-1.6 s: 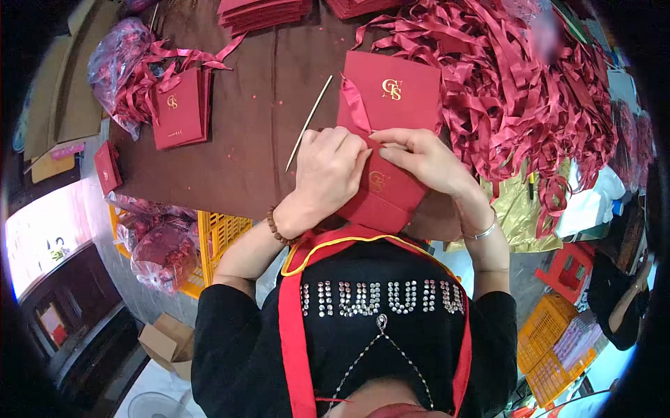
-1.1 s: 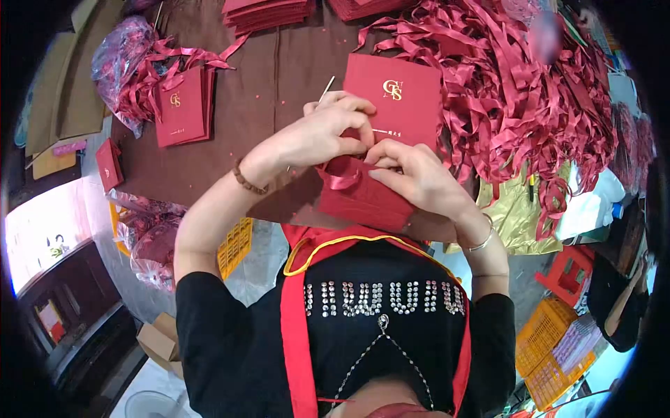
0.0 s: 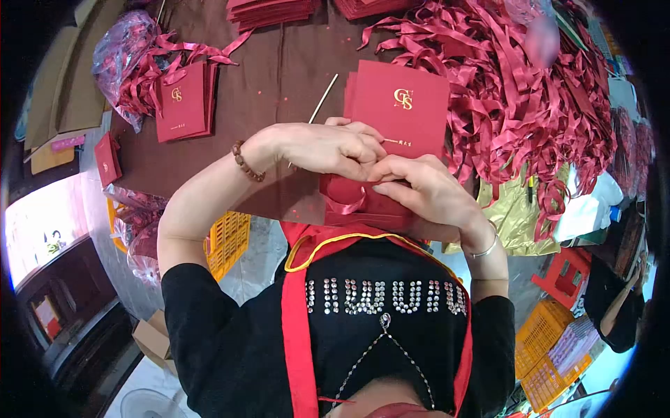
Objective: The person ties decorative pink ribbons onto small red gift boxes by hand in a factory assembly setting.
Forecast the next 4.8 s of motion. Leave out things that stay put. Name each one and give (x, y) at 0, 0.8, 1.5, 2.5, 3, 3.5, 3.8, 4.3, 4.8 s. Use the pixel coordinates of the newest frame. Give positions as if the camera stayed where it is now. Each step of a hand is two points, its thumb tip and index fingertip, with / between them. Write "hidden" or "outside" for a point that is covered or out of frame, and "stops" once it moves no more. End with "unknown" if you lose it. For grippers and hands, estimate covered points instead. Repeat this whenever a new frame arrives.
red paper gift bag: (364, 199) (361, 190) (373, 156) (380, 133) (384, 143) (379, 149) stops
pink satin ribbon: (345, 204) (358, 133) (348, 113) (357, 92) (356, 95) (351, 95) (347, 94) (350, 91) hidden
left hand: (363, 183)/(364, 178) (355, 88)/(357, 98) (325, 75)/(326, 58) (346, 107)/(351, 103) (392, 117)/(392, 113) (389, 112)/(387, 114) (392, 115)/(383, 113) (389, 112)/(384, 107) (386, 118)/(387, 112)
right hand: (382, 189)/(375, 177) (374, 180)/(361, 165) (386, 118)/(373, 102) (441, 101)/(440, 84) (413, 128)/(420, 97) (410, 135)/(418, 113) (412, 125)/(418, 117) (417, 121)/(416, 121) (416, 120)/(411, 120)

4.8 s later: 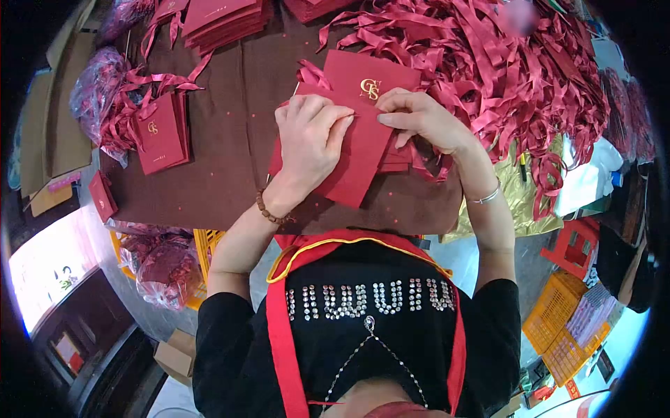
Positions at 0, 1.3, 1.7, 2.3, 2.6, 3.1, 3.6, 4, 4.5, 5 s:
red paper gift bag: (348, 155) (347, 162) (345, 161) (341, 168) (344, 171) (327, 183) (327, 173) (344, 89) (112, 106) (152, 137)
pink satin ribbon: hidden hidden (345, 143) (327, 168) (328, 165) (351, 100) (356, 86) (369, 50) hidden hidden
left hand: (348, 121)/(348, 115) (352, 135)/(352, 124) (337, 120)/(336, 117) (355, 129)/(352, 136) (356, 128)/(354, 132) (332, 33)/(330, 40) (331, 15)/(333, 23) (276, 85)/(293, 72) (106, 145)/(94, 127) (198, 119)/(185, 107)
right hand: (380, 118)/(377, 118) (376, 135)/(377, 125) (375, 143)/(376, 130) (372, 137)/(371, 127) (374, 141)/(374, 126) (369, 158)/(362, 143) (379, 156)/(373, 141) (405, 86)/(400, 71) (404, 82)/(395, 68) (408, 97)/(402, 84)

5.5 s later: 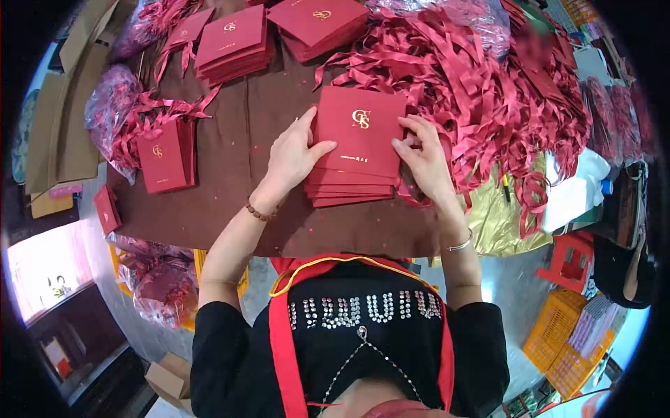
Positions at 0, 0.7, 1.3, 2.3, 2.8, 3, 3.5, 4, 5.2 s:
red paper gift bag: (358, 131) (347, 140) (347, 140) (347, 140) (347, 140) (347, 140) (352, 155) (352, 182) (351, 190)
pink satin ribbon: hidden hidden (415, 162) (302, 154) (292, 193) (288, 190) (323, 218) (342, 230) (350, 237)
left hand: (333, 144)/(313, 112) (444, 71)/(464, 57) (399, 180)/(426, 168) (232, 130)/(246, 119) (243, 121)/(257, 111) (254, 123)/(267, 116) (305, 156)/(307, 153) (312, 175)/(311, 170) (328, 157)/(327, 153)
right hand: (395, 145)/(399, 123) (421, 158)/(420, 149) (468, 121)/(406, 109) (388, 180)/(381, 160) (351, 248)/(342, 232) (372, 205)/(361, 185) (354, 136)/(363, 112) (355, 161)/(363, 140) (354, 162)/(344, 149)

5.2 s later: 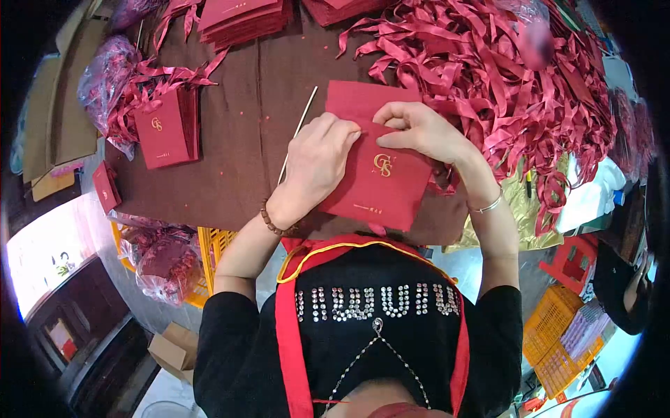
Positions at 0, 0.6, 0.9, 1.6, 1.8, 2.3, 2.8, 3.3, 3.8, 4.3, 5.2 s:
red paper gift bag: (377, 173) (376, 177) (374, 178) (376, 183) (377, 186) (377, 188) (377, 208) (370, 228) (369, 226) (366, 212) (375, 188)
pink satin ribbon: (375, 228) (378, 232) hidden hidden hidden hidden (347, 186) (340, 210) (352, 219) (357, 145) (303, 175)
left hand: (355, 136)/(354, 131) (356, 142)/(350, 140) (357, 140)/(352, 139) (357, 146)/(354, 142) (358, 151)/(359, 142) (367, 150)/(370, 137) (351, 165)/(349, 164) (356, 204)/(353, 198) (369, 191)/(361, 190) (348, 98)/(353, 100) (243, 202)/(255, 176)
right hand: (383, 143)/(371, 126) (382, 146)/(370, 127) (380, 146)/(369, 127) (383, 154)/(372, 130) (385, 155)/(374, 133) (388, 157)/(373, 136) (381, 188)/(379, 175) (377, 214)/(375, 203) (379, 223)/(369, 209) (376, 199)/(361, 183) (375, 156)/(367, 140)

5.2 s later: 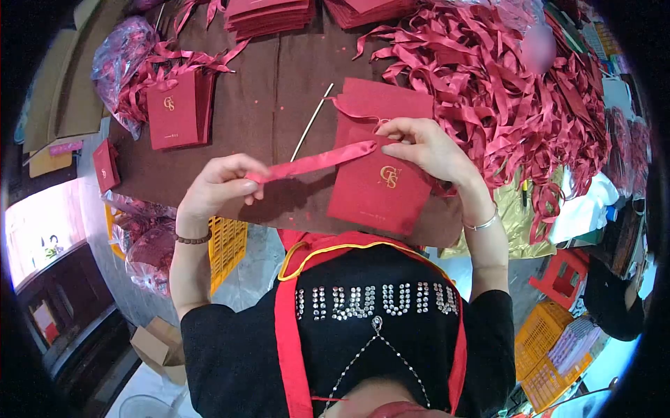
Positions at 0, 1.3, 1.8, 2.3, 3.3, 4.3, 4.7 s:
red paper gift bag: (383, 182) (364, 202) (359, 206) (369, 209) (371, 212) (374, 220) (373, 225)
pink satin ribbon: (316, 162) (351, 125) (355, 131) (362, 128) stops
left hand: (254, 183)/(269, 159) (360, 167)/(361, 169) (353, 164)/(357, 168) (366, 190)/(374, 180) (380, 181)/(384, 178) (393, 197)/(400, 188) (383, 192)/(383, 188)
right hand: (387, 150)/(379, 135) (405, 190)/(413, 172) (396, 203)/(396, 188) (403, 186)/(394, 181) (398, 192)/(395, 179) (401, 199)/(397, 190) (401, 206)/(399, 192)

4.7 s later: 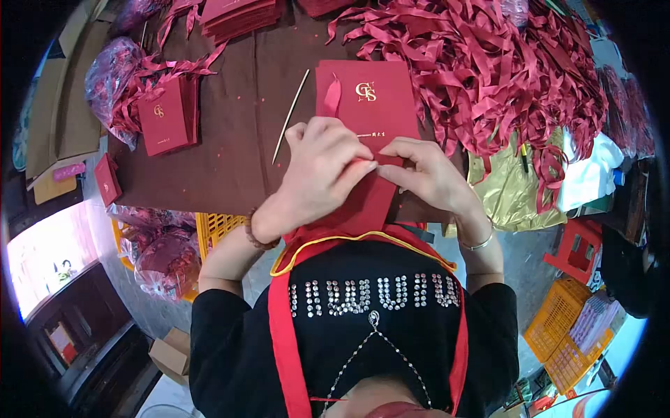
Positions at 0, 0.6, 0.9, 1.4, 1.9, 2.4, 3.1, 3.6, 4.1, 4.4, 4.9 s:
red paper gift bag: (356, 196) (333, 195) (338, 194) (329, 195) (351, 133) (358, 93) (370, 122) (378, 121) (378, 121) (378, 121) (369, 118)
pink satin ribbon: (332, 99) (311, 196) (327, 194) (379, 120) (407, 96) (367, 10) (321, 61) (321, 61) (321, 61) (318, 63) (312, 66)
pink satin ribbon: hidden hidden hidden hidden hidden hidden hidden (483, 54) (408, 70) (410, 61) (245, 78)
left hand: (361, 160)/(360, 156) (355, 168)/(339, 169) (360, 161)/(349, 163) (410, 55)/(408, 66) outside (312, 94)/(329, 72) (333, 142)/(320, 101) (373, 115)/(381, 103) (396, 48)/(401, 41) (358, 19)/(375, 19) (187, 44)/(206, 29)
right hand: (382, 174)/(380, 160) (365, 185)/(373, 167) (374, 180)/(376, 168) (369, 184)/(367, 176) (428, 136)/(426, 122) (401, 91)/(405, 59) (482, 64)/(496, 56) (484, 70)/(492, 67) (432, 100)/(434, 97) (437, 92)/(441, 87) (366, 77)/(365, 62)

